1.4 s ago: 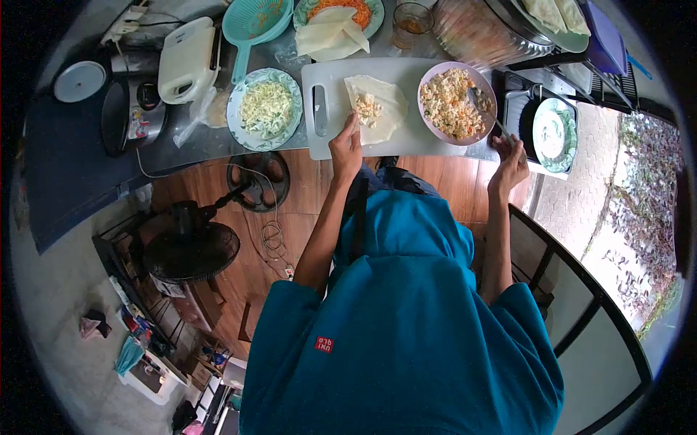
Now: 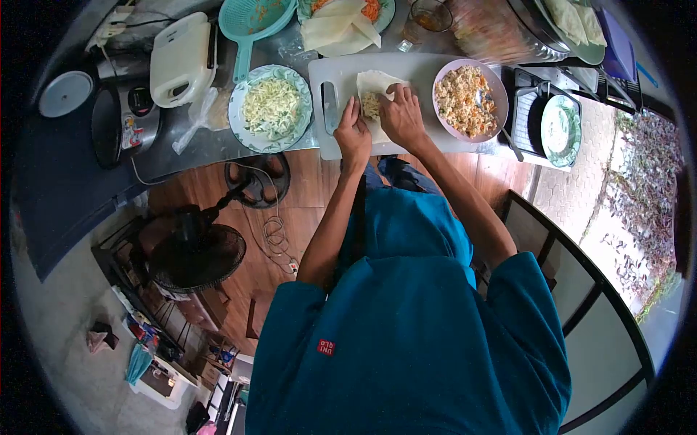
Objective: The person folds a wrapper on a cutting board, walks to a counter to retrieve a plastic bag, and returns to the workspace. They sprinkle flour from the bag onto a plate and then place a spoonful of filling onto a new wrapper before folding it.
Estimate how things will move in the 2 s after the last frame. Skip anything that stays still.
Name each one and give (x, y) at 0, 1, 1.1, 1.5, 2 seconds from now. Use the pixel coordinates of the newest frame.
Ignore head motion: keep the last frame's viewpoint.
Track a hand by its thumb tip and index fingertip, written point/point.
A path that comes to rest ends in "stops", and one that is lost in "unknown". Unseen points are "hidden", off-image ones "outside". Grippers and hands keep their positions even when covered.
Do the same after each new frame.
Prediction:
left hand: (360, 120)/(352, 97) (354, 112)/(345, 100) (359, 113)/(351, 104) (358, 111)/(354, 106) (350, 109)/(348, 108)
right hand: (383, 108)/(380, 96) (385, 122)/(387, 114) (385, 116)/(387, 109) (388, 108)/(388, 101) (387, 116)/(386, 107)

